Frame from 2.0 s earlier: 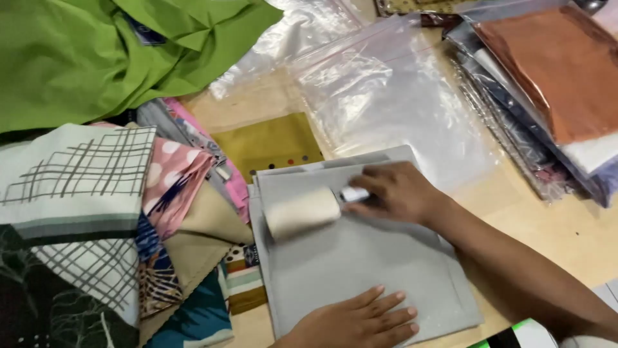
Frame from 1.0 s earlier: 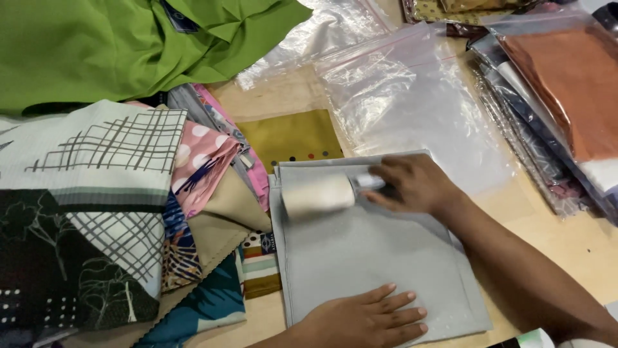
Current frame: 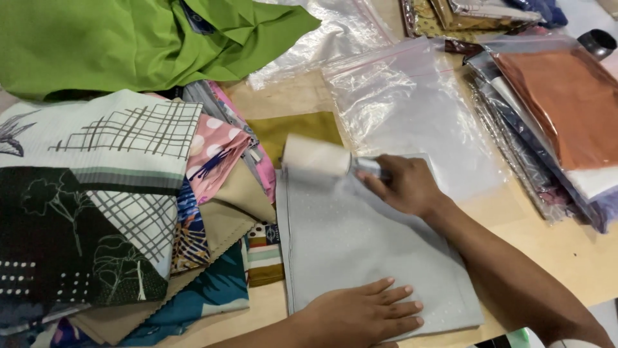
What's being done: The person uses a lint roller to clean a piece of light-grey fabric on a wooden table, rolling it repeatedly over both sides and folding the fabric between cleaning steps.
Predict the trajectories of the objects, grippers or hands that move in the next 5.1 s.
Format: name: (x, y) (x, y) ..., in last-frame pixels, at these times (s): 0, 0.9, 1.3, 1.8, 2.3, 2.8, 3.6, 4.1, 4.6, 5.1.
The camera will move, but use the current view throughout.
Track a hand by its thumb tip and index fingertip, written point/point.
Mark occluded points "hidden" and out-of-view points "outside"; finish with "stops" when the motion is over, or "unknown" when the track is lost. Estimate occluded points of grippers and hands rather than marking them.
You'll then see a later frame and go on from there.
lint roller with grey handle: (331, 159) (338, 151) (335, 142) (357, 224) (389, 277) (496, 288) (473, 279) (505, 260) (450, 162) (453, 208)
left hand: (393, 346)/(421, 323) (394, 345)/(421, 319) outside/(440, 320) (300, 189)/(312, 164) (300, 198)/(308, 174) (360, 312)/(363, 247) (363, 327)/(346, 246) outside outside (482, 336)/(500, 313)
right hand: (363, 177)/(383, 179) (367, 168)/(382, 168) (364, 159)/(391, 165) (395, 246)/(406, 230) (426, 308)/(439, 297) (510, 346)/outside (499, 315)/(517, 313) (537, 285)/(537, 267) (470, 179)/(473, 159) (485, 175)/(492, 195)

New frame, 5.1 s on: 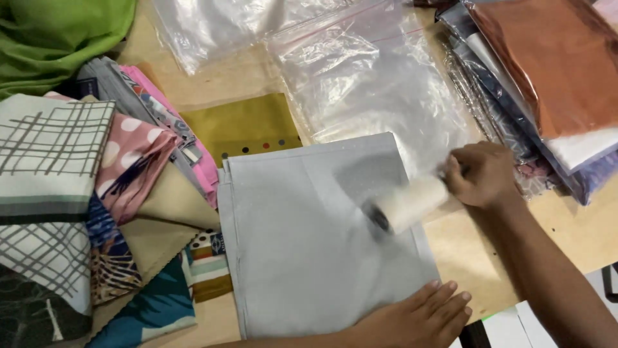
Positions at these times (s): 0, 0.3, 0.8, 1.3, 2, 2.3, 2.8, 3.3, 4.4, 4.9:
lint roller with grey handle: (421, 197) (434, 140) (426, 117) (383, 141) (388, 199) (384, 154) (390, 139) (393, 128) (395, 137) (396, 134)
left hand: (449, 335)/(468, 308) (447, 336)/(469, 310) (450, 342)/(468, 311) (447, 333)/(466, 310) (447, 331)/(463, 311) (446, 333)/(464, 310) (447, 335)/(463, 310) (444, 333)/(464, 308) (444, 344)/(465, 312) (443, 347)/(462, 314)
right hand: (453, 160)/(462, 179) (470, 123)/(471, 161) (443, 139)/(447, 133) (417, 158)/(422, 133) (423, 201)/(415, 177) (425, 166)/(428, 148) (430, 154)/(433, 132) (426, 144)/(432, 129) (433, 130)/(432, 155) (421, 145)/(435, 138)

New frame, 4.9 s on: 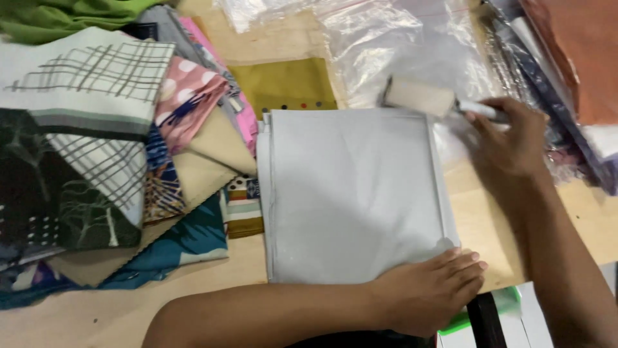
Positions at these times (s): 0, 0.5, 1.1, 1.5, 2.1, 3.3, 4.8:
lint roller with grey handle: (435, 101) (424, 104) (439, 105) (331, 60) (282, 62) stops
folded light-grey fabric: (353, 197) (353, 197) (353, 197) (353, 197) (353, 197) (354, 204) (364, 213)
left hand: (458, 308)/(481, 279) (457, 304)/(485, 277) (458, 305)/(486, 277) (480, 318)/(517, 311) (475, 302)/(494, 294) (482, 285)/(495, 283) (419, 281)/(419, 260)
right hand: (456, 117)/(471, 110) (457, 121)/(467, 109) (473, 117)/(481, 110) (374, 69)/(384, 60) (381, 109)/(379, 83) (476, 297)/(461, 261) (470, 283)/(478, 275)

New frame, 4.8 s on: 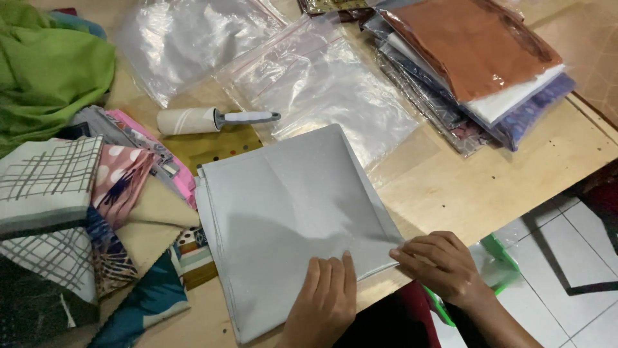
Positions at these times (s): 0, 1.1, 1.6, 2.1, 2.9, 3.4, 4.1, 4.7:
folded light-grey fabric: (295, 227) (293, 217) (296, 220) (303, 219) (291, 183) (293, 178) stops
left hand: (346, 272)/(346, 254) (277, 307)/(273, 288) (254, 323)/(261, 306) (246, 342)/(247, 312) (206, 171)/(210, 166) (210, 162)/(208, 159) (269, 181)/(250, 148) (248, 176)/(218, 152)
right hand: (396, 261)/(394, 251) (397, 263)/(395, 251) (403, 268)/(393, 253) (402, 260)/(395, 250) (338, 140)/(341, 141) (337, 122)/(346, 122) (287, 165)/(285, 131) (300, 151)/(301, 121)

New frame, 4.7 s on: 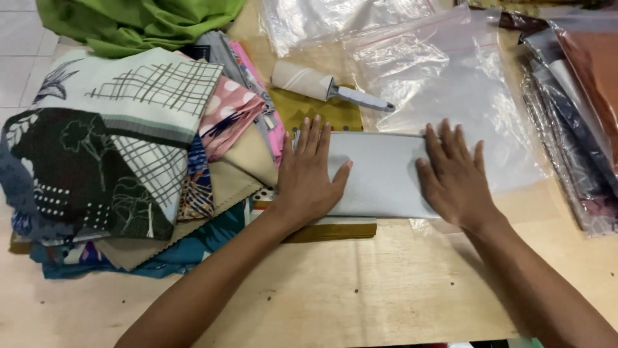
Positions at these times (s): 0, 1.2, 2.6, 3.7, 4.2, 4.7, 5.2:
lint roller with grey handle: (317, 85) (371, 80) (430, 193) (401, 209) (373, 203) (522, 153) (321, 88)
left hand: (351, 163)/(328, 125) (311, 181)/(305, 139) (311, 184)/(307, 140) (311, 185)/(310, 140) (311, 183)/(307, 140) (310, 183)/(305, 139) (304, 179)/(302, 138)
right hand: (415, 159)/(424, 126) (389, 129)/(401, 142) (431, 239)/(452, 207) (407, 256)/(425, 226) (407, 269)/(401, 225) (525, 204)/(549, 179) (357, 113)/(348, 88)

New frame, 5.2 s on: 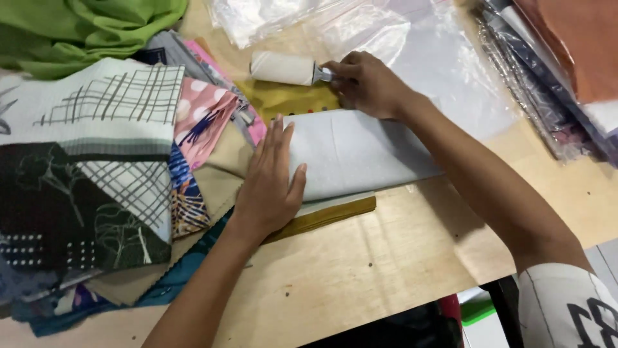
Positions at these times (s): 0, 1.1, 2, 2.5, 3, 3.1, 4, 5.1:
lint roller with grey handle: (298, 71) (303, 74) (303, 74) (303, 74) (303, 74) (303, 74) (303, 74) (321, 38)
folded light-grey fabric: (358, 153) (368, 148) (374, 147) (371, 151) (371, 161) (371, 163) (375, 163) (361, 175)
left hand: (303, 166)/(291, 124) (307, 137)/(305, 123) (306, 135)/(305, 127) (322, 176)/(343, 179) (331, 216)/(326, 193) (323, 211)/(320, 190) (328, 220)/(322, 215) (333, 207)/(296, 150)
right hand: (337, 90)/(323, 66) (421, 111)/(426, 91) (435, 119)/(429, 107) (447, 163)/(448, 156) (446, 196)/(434, 169) (444, 186)/(431, 168) (441, 194)/(443, 185) (356, 67)/(370, 65)

